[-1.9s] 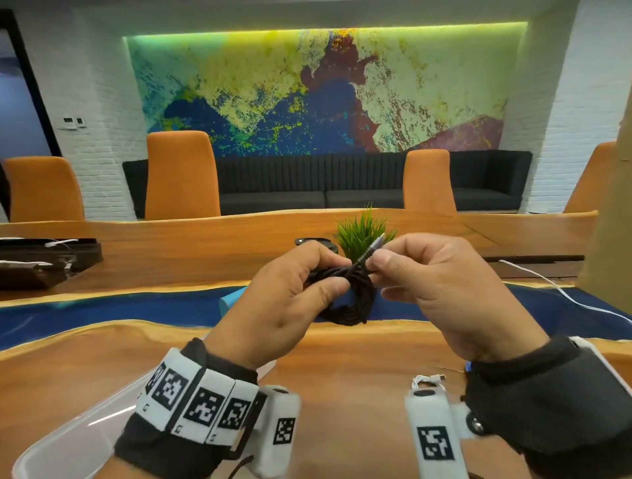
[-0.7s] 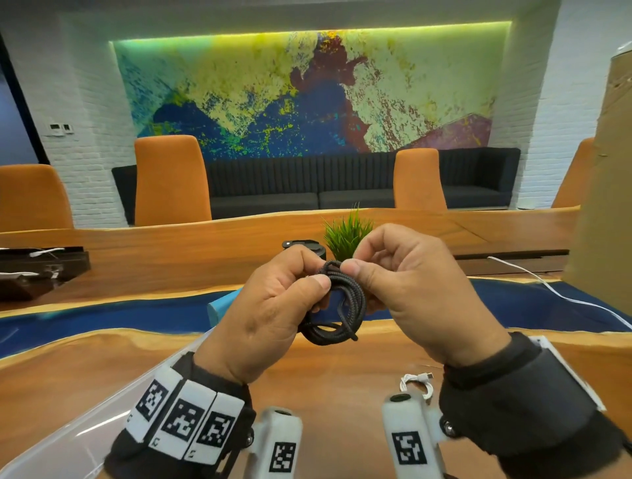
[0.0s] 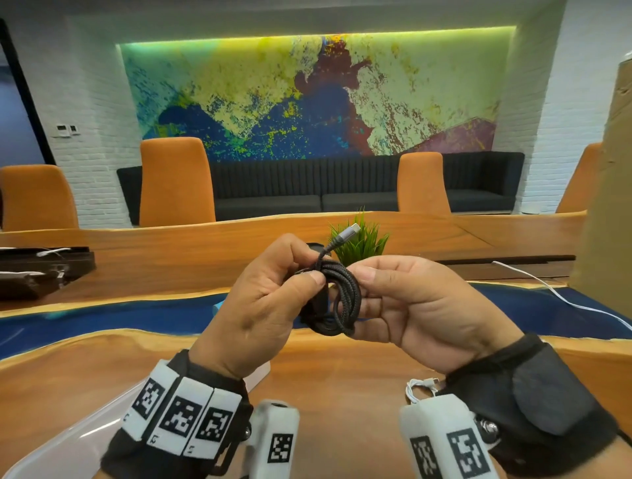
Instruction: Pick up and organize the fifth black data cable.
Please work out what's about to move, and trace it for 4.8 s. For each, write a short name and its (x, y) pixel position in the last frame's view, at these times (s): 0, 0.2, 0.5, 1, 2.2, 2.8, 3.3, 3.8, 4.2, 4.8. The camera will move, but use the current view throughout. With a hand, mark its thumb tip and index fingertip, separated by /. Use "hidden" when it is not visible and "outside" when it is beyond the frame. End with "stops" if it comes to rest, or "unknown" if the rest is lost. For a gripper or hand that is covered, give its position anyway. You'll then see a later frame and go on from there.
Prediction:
thick black braided cable: (331, 296) (318, 305) (332, 316) (341, 308) (340, 323) (359, 295) (363, 297) (347, 295) (351, 297) (360, 290)
left hand: (319, 278)/(325, 274) (319, 279)/(331, 275) (331, 270)/(332, 280) (313, 278)/(345, 271) (324, 269)/(321, 241) (345, 286)/(354, 275) (352, 291)/(349, 262) (341, 291)/(335, 262) (341, 283)/(333, 268) (353, 280)/(341, 268)
right hand: (356, 275)/(334, 282) (342, 287)/(329, 287) (347, 289)/(343, 284) (347, 279)/(353, 269) (347, 287)/(329, 273) (379, 262)/(372, 263) (376, 254)/(369, 254) (364, 267)/(360, 258) (367, 258)/(366, 263) (362, 291)/(366, 275)

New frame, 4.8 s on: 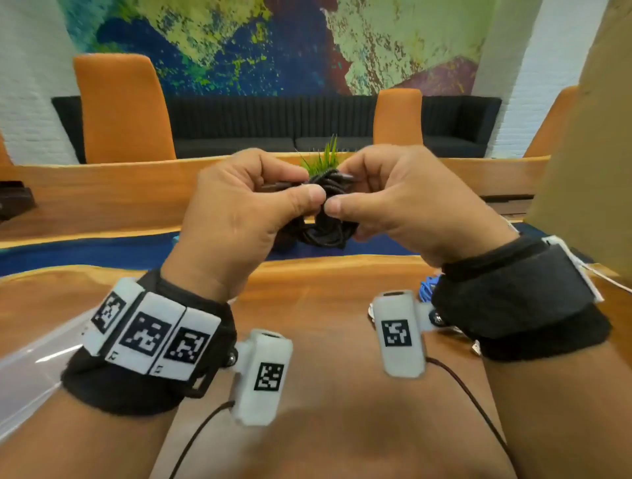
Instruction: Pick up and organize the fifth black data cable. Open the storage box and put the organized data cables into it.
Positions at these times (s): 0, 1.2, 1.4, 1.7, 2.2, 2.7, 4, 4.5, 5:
thick black braided cable: (326, 209) (219, 390) stops
clear plastic storage box: (35, 370) (35, 370) (163, 340) (184, 323) (304, 334) (292, 335) (289, 342) (273, 361) (280, 340)
left hand: (317, 192)/(303, 179) (259, 211)/(260, 228) (204, 282)/(167, 286) (136, 350)/(148, 320) (256, 353)/(300, 316) (203, 368)/(211, 362) (200, 275)/(199, 290) (142, 371)/(147, 370) (147, 312)/(154, 308)
right hand: (326, 204)/(332, 189) (358, 342)/(348, 326) (329, 366)/(317, 344) (337, 376)/(323, 350) (376, 393)/(363, 340) (381, 357)/(366, 345) (347, 371)/(336, 348) (355, 345)/(325, 338) (370, 281)/(343, 269)

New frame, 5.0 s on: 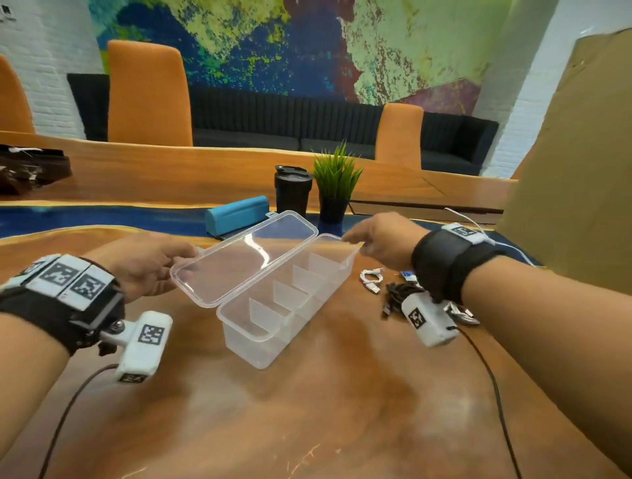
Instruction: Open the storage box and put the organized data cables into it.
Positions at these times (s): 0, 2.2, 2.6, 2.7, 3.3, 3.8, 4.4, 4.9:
clear plastic storage box: (286, 298) hidden (279, 298) (283, 298) (284, 295) (273, 299) stops
coiled white cable: hidden hidden (450, 283) (447, 282) (366, 221) (272, 290) stops
right hand: (363, 250)/(343, 241) (371, 243)/(366, 248) (454, 280)/(462, 278) (455, 280)/(457, 274) (382, 206)/(376, 202) (274, 280)/(264, 273) (417, 237)/(422, 242) (424, 265)/(435, 263)

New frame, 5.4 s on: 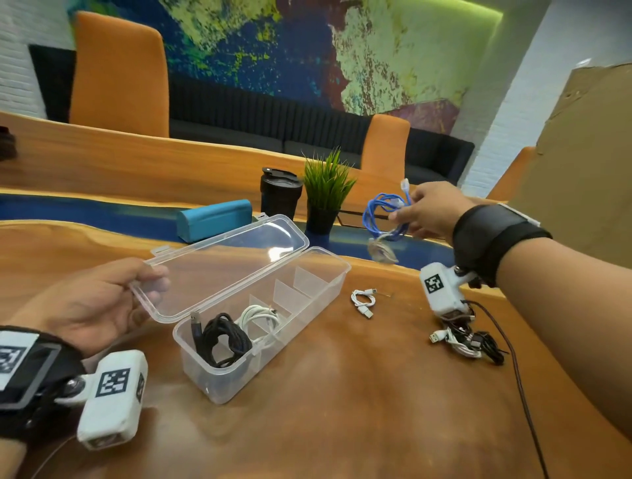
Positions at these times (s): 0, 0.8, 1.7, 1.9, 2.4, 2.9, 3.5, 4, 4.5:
coiled blue cable: (386, 214) (401, 253) (320, 263) stops
coiled beige cable: (382, 251) (369, 291) (369, 291) (369, 291) (369, 291) (379, 291) (301, 273) (300, 286) (300, 286)
right hand: (389, 218)/(405, 215) (405, 263)/(416, 257) (322, 262)/(333, 261) (322, 274)/(334, 268) (346, 242)/(347, 247) (386, 290)/(382, 287) (307, 265)/(312, 258) (380, 255)/(377, 260) unknown

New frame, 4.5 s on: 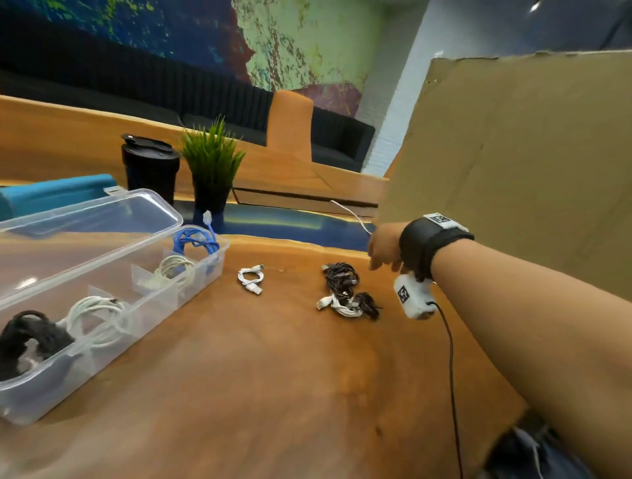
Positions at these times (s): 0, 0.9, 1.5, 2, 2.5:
thin black coiled cable: (340, 272) (340, 272) (340, 272) (249, 227) (38, 289)

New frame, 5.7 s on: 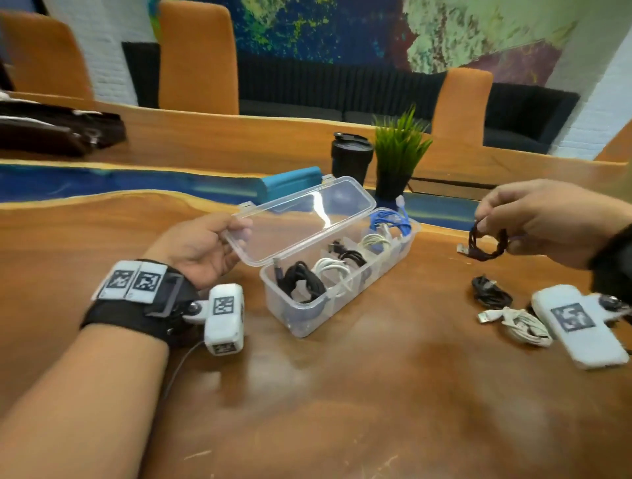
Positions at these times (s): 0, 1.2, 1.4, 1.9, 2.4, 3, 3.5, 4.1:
small dark coiled cable: (487, 242) (282, 288) (282, 288) (282, 288) (282, 288) (282, 288) (282, 288) hidden
small black coiled cable: (491, 292) (491, 292) (483, 279) (382, 206) (366, 228) (364, 241) (364, 241) hidden
white USB cable bundle: (521, 325) (521, 325) (521, 325) (521, 325) (521, 325) (521, 325) (508, 319) (332, 255)
left hand: (246, 223)/(252, 222) (239, 218)/(257, 224) (242, 216)/(254, 223) (239, 221)/(256, 221) (240, 222)/(256, 221) (238, 222)/(255, 226) (233, 219)/(245, 223) (241, 222)/(252, 223)
right hand: (480, 232)/(476, 225) (490, 283)/(503, 276) (471, 293)/(480, 279) (381, 210)/(382, 200) (366, 228)/(364, 217) (382, 223)/(374, 226) (506, 338)/(497, 314) (350, 248)/(334, 238)

